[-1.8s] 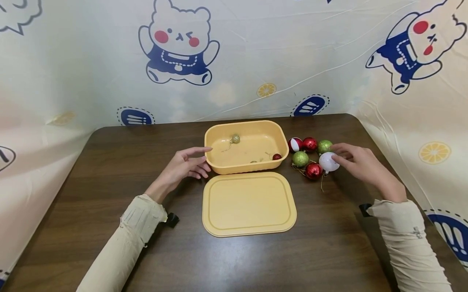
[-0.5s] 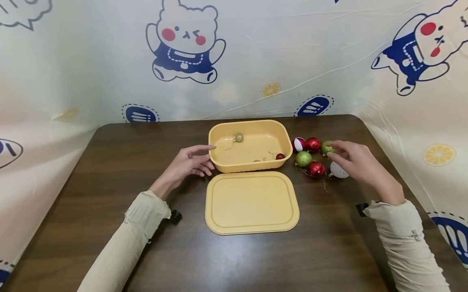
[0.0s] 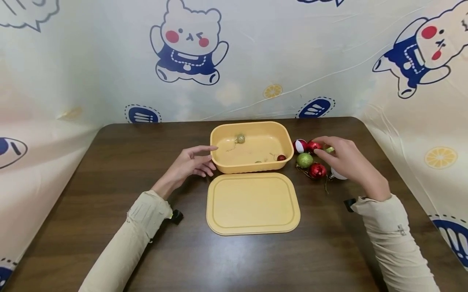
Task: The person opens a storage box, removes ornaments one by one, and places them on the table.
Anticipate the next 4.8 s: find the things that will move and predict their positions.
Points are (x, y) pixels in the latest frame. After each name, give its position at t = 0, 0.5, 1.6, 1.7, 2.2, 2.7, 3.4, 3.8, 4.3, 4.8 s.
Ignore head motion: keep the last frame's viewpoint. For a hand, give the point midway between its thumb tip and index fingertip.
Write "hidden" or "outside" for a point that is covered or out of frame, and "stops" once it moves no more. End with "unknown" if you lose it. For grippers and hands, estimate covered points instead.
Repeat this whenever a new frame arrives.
small dark red ornament: (281, 158) hidden hidden hidden hidden hidden (277, 151) (280, 145) (286, 139) (294, 140)
right hand: (307, 148) (262, 149) (257, 156) (260, 155) (258, 161) (258, 163) (263, 148) (267, 141) (275, 139) (284, 140)

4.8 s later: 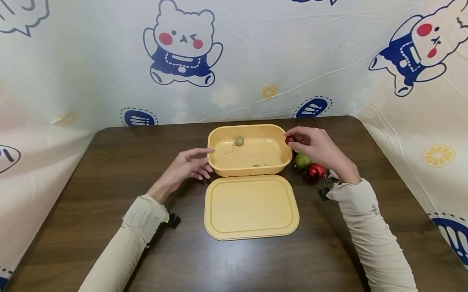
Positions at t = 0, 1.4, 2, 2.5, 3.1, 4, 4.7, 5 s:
small dark red ornament: (290, 140) (316, 151) (312, 153) (311, 155) stops
right hand: (280, 141) (308, 151) (303, 152) (306, 151) (308, 148) (286, 144) (257, 153) (250, 158)

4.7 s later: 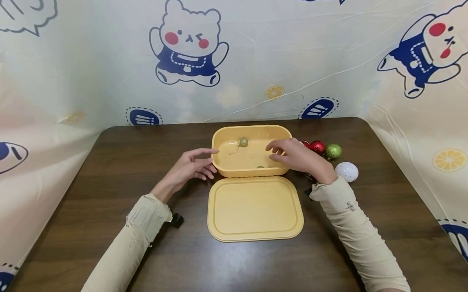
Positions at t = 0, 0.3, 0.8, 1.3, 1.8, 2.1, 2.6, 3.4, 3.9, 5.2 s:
small gold glitter ornament: (260, 167) (260, 167) (260, 166) (261, 166) (261, 165) (262, 164) (266, 153) (276, 147) (295, 147) (331, 152)
right hand: (262, 154) (254, 159) (255, 165) (251, 164) (251, 164) (253, 162) (257, 154) (267, 146) (287, 146) (322, 149)

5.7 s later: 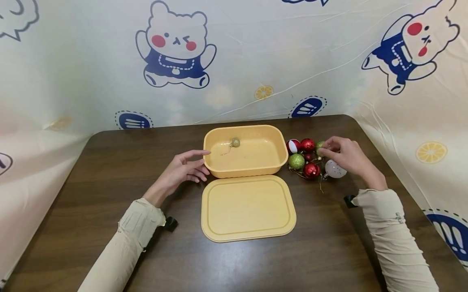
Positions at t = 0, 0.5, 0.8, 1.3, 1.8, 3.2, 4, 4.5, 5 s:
small gold glitter ornament: (320, 152) (312, 161) stops
small gold glitter ornament: (235, 142) (235, 142) (235, 142) (235, 142) (235, 142) (235, 142) (225, 155) (224, 149) (227, 152)
right hand: (314, 150) (314, 151) (313, 150) (309, 147) (288, 145) (231, 141) (227, 150) (219, 154) (222, 157)

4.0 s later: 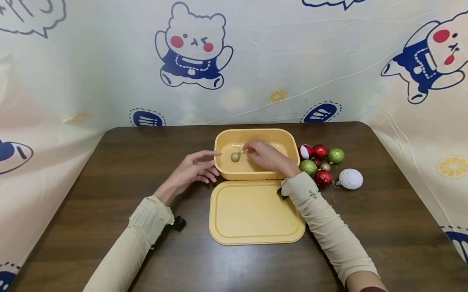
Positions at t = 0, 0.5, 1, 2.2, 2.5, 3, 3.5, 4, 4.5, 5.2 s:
small gold glitter ornament: (235, 157) (235, 151) (238, 154) (246, 152) (250, 148) (263, 147) (277, 148) (301, 149) (332, 152) hidden
right hand: (238, 152) (231, 156) (233, 159) (235, 152) (239, 149) (253, 148) (268, 148) (293, 149) (324, 151) unknown

